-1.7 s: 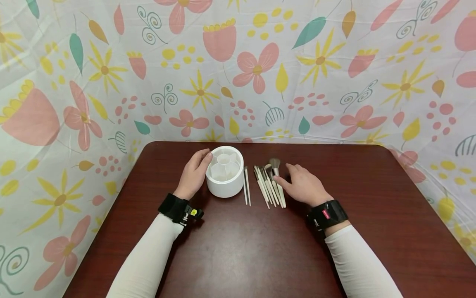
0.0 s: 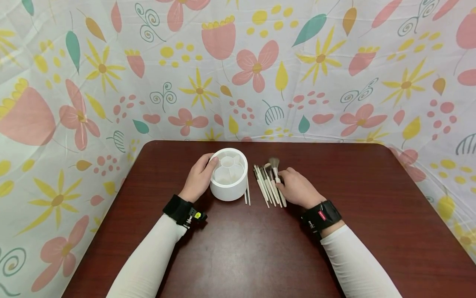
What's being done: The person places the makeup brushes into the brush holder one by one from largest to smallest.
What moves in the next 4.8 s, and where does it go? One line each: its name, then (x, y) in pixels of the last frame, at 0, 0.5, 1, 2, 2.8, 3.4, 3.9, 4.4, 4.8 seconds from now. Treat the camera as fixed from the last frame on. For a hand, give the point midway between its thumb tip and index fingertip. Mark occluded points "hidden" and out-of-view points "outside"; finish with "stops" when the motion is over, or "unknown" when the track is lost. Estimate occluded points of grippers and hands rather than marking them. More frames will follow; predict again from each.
large fluffy powder brush: (279, 180) (284, 182) (284, 181) (284, 182) (287, 177) (276, 155) (266, 147) (263, 142) (262, 141)
left hand: (224, 156) (224, 156) (225, 156) (234, 150) stops
right hand: (285, 180) (293, 185) (293, 185) (293, 184) (293, 177) (283, 154) (273, 146) (270, 143) (268, 141)

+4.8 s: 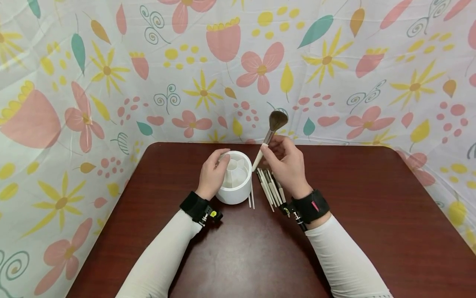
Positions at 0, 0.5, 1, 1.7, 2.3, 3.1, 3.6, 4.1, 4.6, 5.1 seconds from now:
large fluffy powder brush: (266, 143) (261, 146) (255, 149) (247, 161) stops
right hand: (273, 144) (267, 148) (262, 150) (265, 146) (284, 139) (285, 161) (287, 181) (288, 184) stops

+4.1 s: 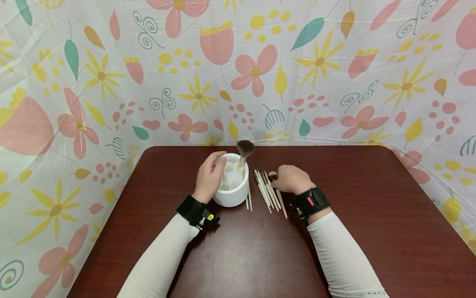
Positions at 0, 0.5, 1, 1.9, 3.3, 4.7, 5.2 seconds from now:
medium brush with round tan bristles: (279, 194) (282, 193) (282, 193) (284, 187) (278, 157) (265, 151) (260, 152)
right hand: (285, 185) (288, 183) (287, 186) (289, 183) (284, 149) (275, 146) (271, 147)

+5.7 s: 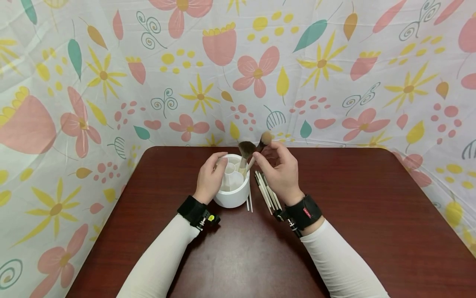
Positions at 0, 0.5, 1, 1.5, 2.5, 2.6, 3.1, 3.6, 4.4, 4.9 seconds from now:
medium brush with round tan bristles: (254, 156) (248, 168) (241, 168) stops
right hand: (266, 152) (262, 152) (271, 147) (273, 149) (273, 170) (274, 172) (276, 181) (280, 187) (284, 187) (284, 187)

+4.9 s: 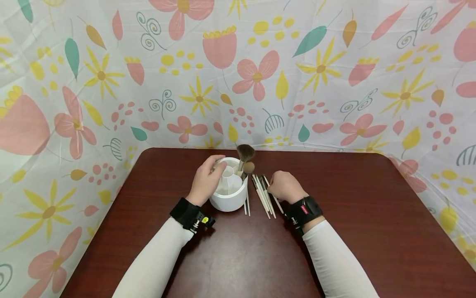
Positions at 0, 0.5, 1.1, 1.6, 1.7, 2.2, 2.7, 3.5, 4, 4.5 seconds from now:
slim brush with small dark tip: (273, 194) (273, 193) (273, 193) (274, 193) (274, 193) (274, 193) (274, 194) (276, 189) (273, 176) (272, 166)
left hand: (232, 159) (230, 159) (220, 157) (227, 156) (227, 156) stops
right hand: (282, 191) (282, 191) (282, 191) (282, 191) (282, 191) (282, 191) (283, 191) (284, 187) (279, 172) (279, 163)

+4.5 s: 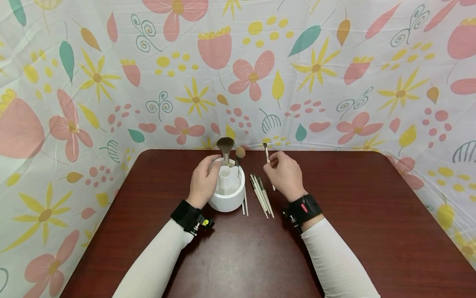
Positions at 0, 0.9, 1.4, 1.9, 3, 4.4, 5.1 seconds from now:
slim brush with small dark tip: (269, 166) (262, 157) (257, 155) (251, 159) (244, 173) stops
right hand: (276, 162) (270, 154) (266, 155) (260, 158) (253, 159) (267, 167) (274, 191)

